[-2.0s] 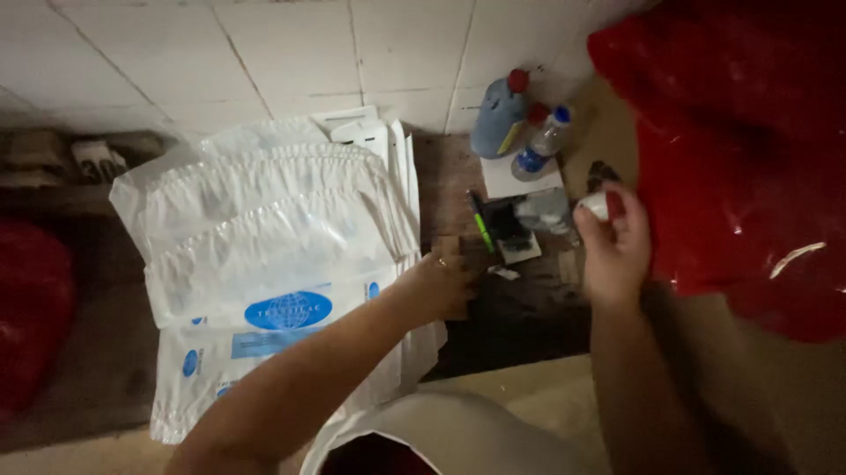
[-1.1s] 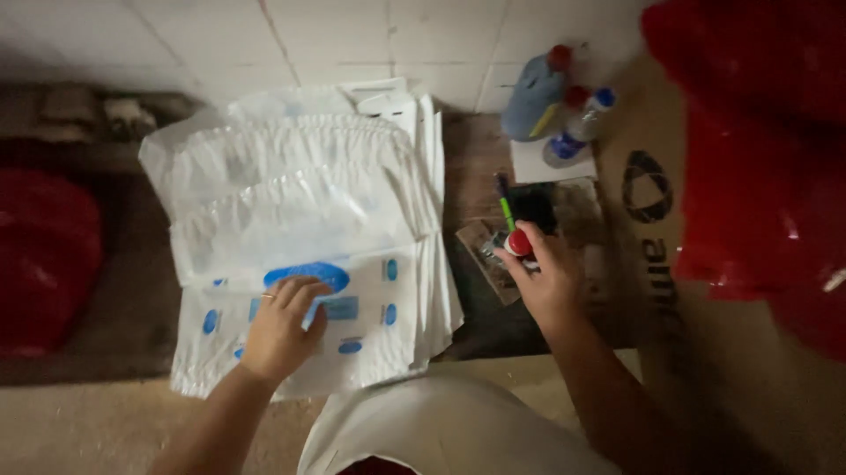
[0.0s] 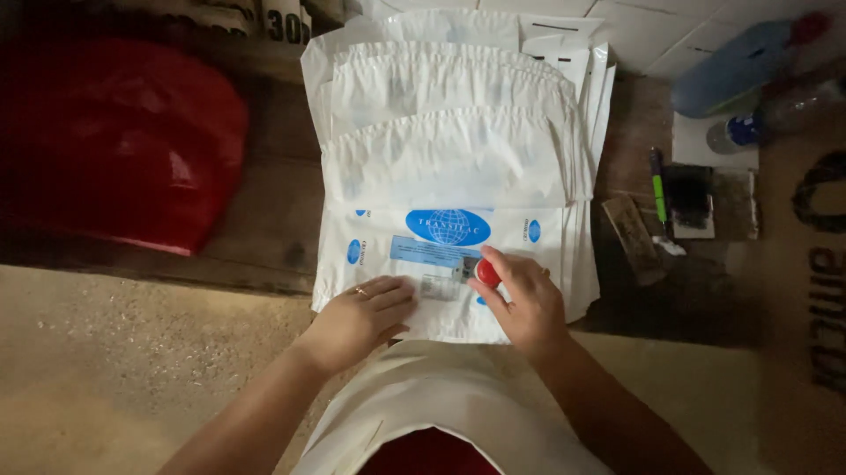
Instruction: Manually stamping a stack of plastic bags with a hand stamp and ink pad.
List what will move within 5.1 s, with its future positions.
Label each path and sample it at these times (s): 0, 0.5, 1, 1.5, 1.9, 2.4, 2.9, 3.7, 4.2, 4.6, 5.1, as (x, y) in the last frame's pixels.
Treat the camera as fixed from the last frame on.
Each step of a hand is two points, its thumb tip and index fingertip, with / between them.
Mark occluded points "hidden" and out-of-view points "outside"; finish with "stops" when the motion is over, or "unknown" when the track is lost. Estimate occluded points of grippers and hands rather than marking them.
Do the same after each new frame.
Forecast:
hand stamp with red-topped handle: (477, 270) (591, 282) (540, 314) (493, 273) (585, 308) (588, 342) (483, 275) (580, 299) (485, 254) (665, 221) (746, 175)
white plastic bag with blue logo: (447, 231) (447, 231) (452, 214) (442, 171) (442, 171) (442, 171) hidden hidden hidden hidden hidden
white plastic bag with blue logo: hidden hidden (427, 274) (427, 274) (427, 274) (430, 269) (440, 169) (442, 167) hidden hidden hidden
white plastic bag with blue logo: hidden hidden hidden hidden hidden hidden (427, 267) (439, 249) (440, 168) (440, 168) hidden
white plastic bag with blue logo: hidden hidden hidden hidden hidden hidden hidden (410, 329) (410, 329) (410, 329) (474, 144)
left hand: (408, 328)/(416, 306) (409, 320)/(415, 305) (411, 229)/(412, 230) (378, 307)/(402, 280) (368, 332)/(406, 287) (366, 274)/(366, 277) (360, 207)/(354, 169) (385, 254)/(381, 253) (391, 304)/(413, 277) (365, 293)/(387, 264) (363, 106)/(352, 84)
right hand: (471, 281)/(482, 249) (595, 295)/(649, 265) (541, 327)/(569, 294) (484, 285)/(508, 251) (587, 325)/(638, 292) (591, 365)/(641, 327) (473, 283)/(496, 256) (580, 318)/(620, 282) (480, 262)/(502, 231) (673, 231)/(723, 206) (751, 177)/(791, 147)

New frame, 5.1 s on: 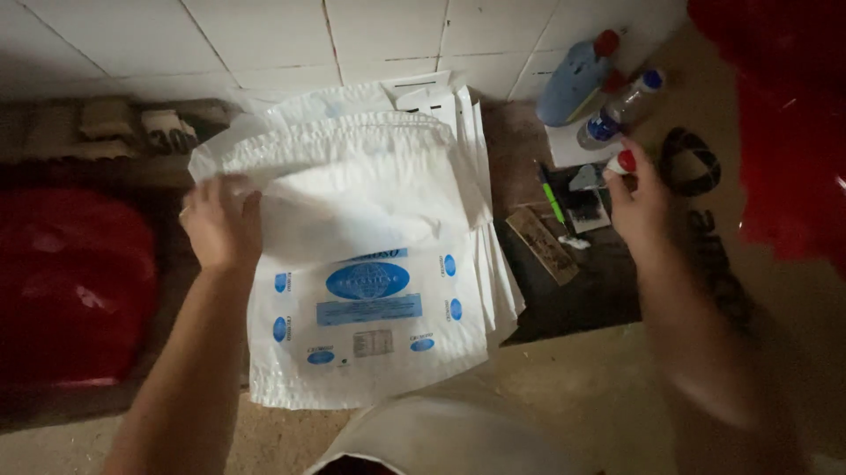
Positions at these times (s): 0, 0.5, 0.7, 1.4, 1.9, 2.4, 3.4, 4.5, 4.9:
hand stamp with red-topped handle: (604, 172) (594, 166) (466, 271) (398, 323) (507, 342) (444, 355) (486, 323) (407, 350) (448, 314)
white plastic bag with blue logo: (368, 310) (368, 310) (368, 310) (368, 310) (368, 310) (365, 300) (378, 294) stops
left hand: (257, 198)/(240, 182) (332, 369)/(337, 337) (329, 378)/(330, 347) (314, 391)/(323, 365) (309, 380)/(330, 350) (324, 335)/(318, 326) (361, 408)/(358, 365) (333, 365)/(322, 362) (362, 407)/(366, 373)
right hand: (609, 173)/(628, 142) (600, 168)/(623, 139) (481, 279)/(489, 237) (390, 336)/(391, 305) (520, 351)/(546, 314) (446, 367)/(466, 331) (503, 321)/(515, 296) (404, 363)/(411, 328) (458, 320)/(479, 285)

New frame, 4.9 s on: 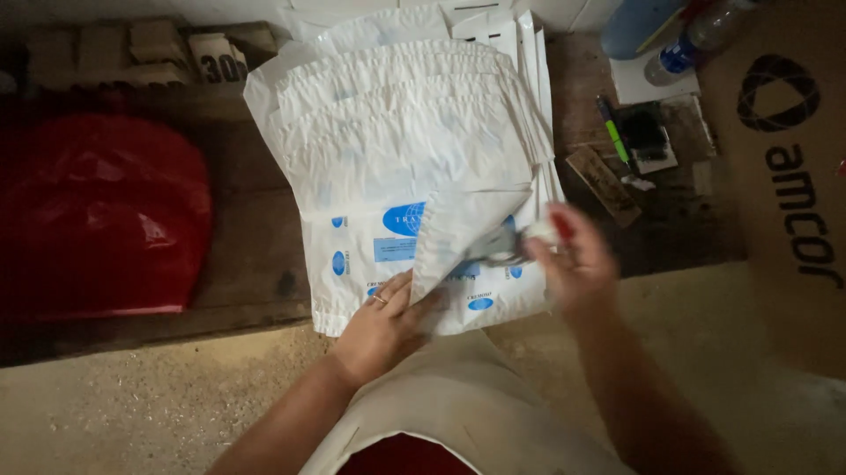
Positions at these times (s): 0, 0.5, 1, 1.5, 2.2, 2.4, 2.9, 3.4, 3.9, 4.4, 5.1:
hand stamp with red-topped handle: (521, 240) (597, 265) (549, 262) (524, 310) (522, 282) (504, 238) (479, 293) (501, 278) (614, 277) (663, 283) (662, 282)
white plastic bag with blue logo: (436, 231) (431, 233) (430, 229) (435, 227) (435, 231) (433, 231) (428, 228) (434, 232) (441, 235) (451, 232) (473, 210)
left hand: (426, 334)/(432, 300) (419, 302)/(429, 281) (378, 266)/(375, 264) (408, 291)/(418, 264) (433, 306)/(432, 272) (439, 302)/(433, 286) (442, 305)/(429, 265) (442, 305)/(432, 267) (425, 334)/(428, 321) (420, 321)/(434, 307) (427, 242)/(417, 243)
right hand: (533, 246)/(556, 210) (618, 264)/(633, 236) (578, 246)/(583, 225) (538, 286)/(529, 260) (514, 288)/(514, 257) (524, 224)/(512, 209) (476, 305)/(482, 272) (492, 294)/(498, 265) (638, 270)/(647, 254) (701, 287)/(707, 264) (702, 286)/(698, 262)

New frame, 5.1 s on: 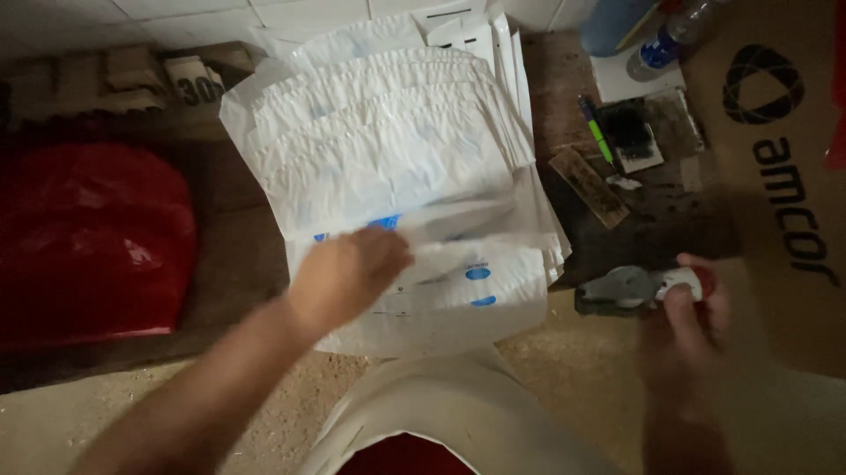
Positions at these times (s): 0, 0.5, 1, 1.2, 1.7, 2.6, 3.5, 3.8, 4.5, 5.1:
hand stamp with red-topped handle: (644, 288) (473, 242) (538, 207) (579, 235) (606, 256) (470, 259) (654, 98) (651, 99) (480, 248) (450, 262)
white plastic bag with blue logo: (430, 231) (362, 88) stops
white plastic bag with blue logo: hidden (426, 249) (419, 240) (418, 239) (420, 241) (396, 155) stops
white plastic bag with blue logo: hidden (423, 321) (423, 321) (423, 321) (423, 321) (423, 321) (430, 262) stops
left hand: (403, 257)/(395, 257) (404, 245)/(415, 213) (387, 286)/(389, 277) (380, 278)/(381, 271) (371, 277)/(380, 267) (379, 328)/(393, 293) (372, 303)/(377, 295) (405, 316)/(442, 291) (427, 327)/(446, 304) (423, 328)/(444, 308)
right hand: (683, 291)/(680, 266) (463, 257)/(471, 222) (557, 202)/(576, 170) (603, 234)/(619, 201) (631, 257)/(649, 226) (463, 270)/(468, 241) (661, 99)/(679, 64) (659, 101)/(676, 68) (480, 258)/(494, 219) (445, 275)/(449, 239)

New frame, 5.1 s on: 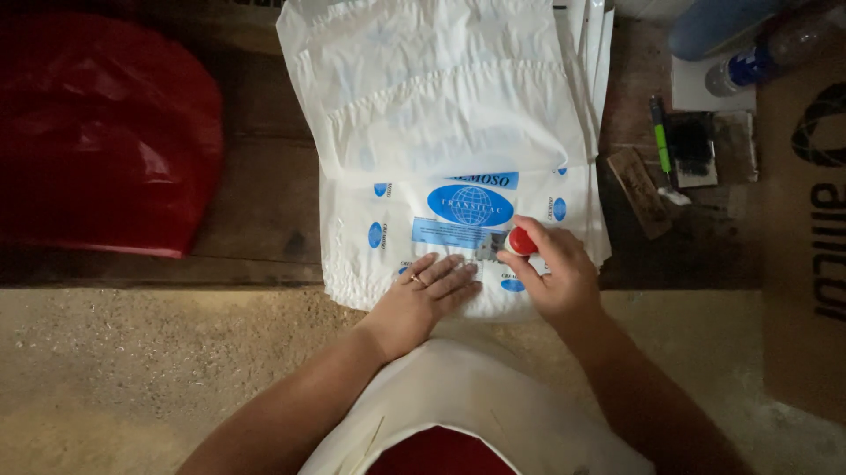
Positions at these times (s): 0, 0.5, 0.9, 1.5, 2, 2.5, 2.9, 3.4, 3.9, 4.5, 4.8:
hand stamp with red-topped handle: (508, 243) (629, 220) (611, 275) (601, 233) (575, 288) (533, 251) (673, 257) (535, 227) (564, 160) (755, 116) (741, 114)
white plastic bag with blue logo: (460, 235) (460, 235) (480, 153) (508, 124) (508, 124) hidden hidden hidden hidden hidden hidden
white plastic bag with blue logo: hidden hidden (469, 249) (469, 249) (462, 165) (464, 133) (464, 133) hidden hidden hidden hidden
white plastic bag with blue logo: hidden hidden hidden hidden (466, 256) (466, 256) (472, 257) (490, 43) stops
left hand: (454, 303)/(480, 287) (447, 295)/(467, 276) (414, 128)/(418, 120) (390, 299)/(404, 282) (361, 148)/(364, 148) (420, 325)/(438, 307) (412, 257)/(412, 247) (454, 244)/(461, 234) (431, 263)/(448, 228) (428, 243)/(435, 219) (418, 231)/(430, 212)
right hand: (497, 255)/(514, 219) (652, 230)/(684, 200) (629, 287)/(669, 251) (614, 258)/(651, 215) (585, 302)/(604, 266) (539, 252)/(561, 219) (712, 261)/(730, 236) (520, 232)/(548, 200) (570, 160)/(597, 123) (757, 119)/(802, 84) (751, 116)/(772, 86)

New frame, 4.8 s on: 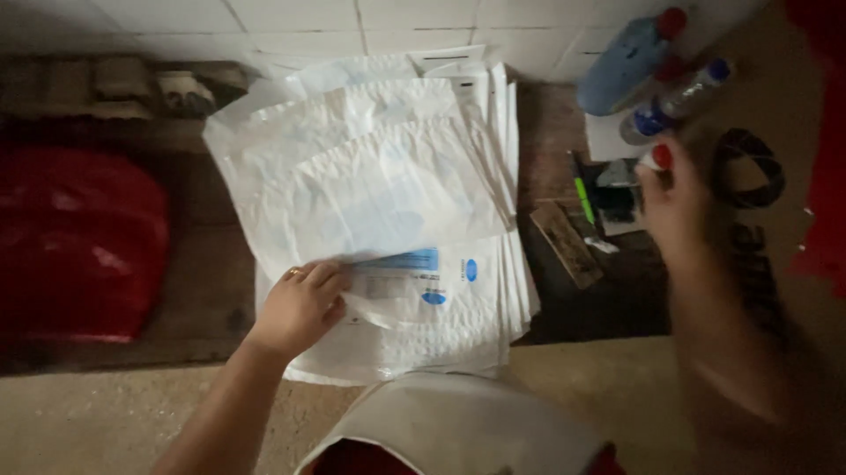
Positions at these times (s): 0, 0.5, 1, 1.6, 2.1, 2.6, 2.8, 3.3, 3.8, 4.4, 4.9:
hand stamp with red-topped handle: (636, 168) (515, 248) (417, 278) (493, 299) (423, 279) (480, 310) (427, 312) (481, 276) (428, 320) (526, 303) (414, 328)
white plastic bag with blue logo: (394, 280) (386, 222) (373, 209) (373, 209) hidden hidden hidden hidden hidden hidden hidden
white plastic bag with blue logo: hidden (378, 301) (378, 301) (383, 264) (376, 211) (376, 211) hidden hidden hidden hidden hidden
white plastic bag with blue logo: hidden hidden hidden (346, 331) (346, 331) (377, 288) (364, 218) (375, 209) hidden hidden hidden
white plastic bag with blue logo: hidden hidden hidden hidden hidden (296, 376) (296, 376) (375, 301) (379, 227) (373, 212) hidden
white plastic bag with blue logo: hidden hidden hidden hidden hidden hidden hidden hidden (376, 322) (379, 305) (373, 223)
left hand: (336, 302)/(347, 283) (318, 231)/(309, 228) (349, 337)/(359, 302) (349, 265)/(357, 259) (363, 331)/(378, 299) (353, 285)/(359, 280) (288, 204)/(271, 196) (358, 319)/(357, 309) (350, 274)/(346, 263) (354, 318)/(352, 315) (356, 372)/(370, 348)
right hand: (643, 170)/(658, 141) (527, 254)/(546, 214) (414, 288)/(416, 256) (500, 308)/(530, 269) (414, 295)/(421, 259) (494, 317)/(518, 281) (418, 326)/(431, 293) (493, 278)/(513, 248) (418, 328)/(423, 304) (551, 313)/(567, 275) (408, 337)/(413, 309)

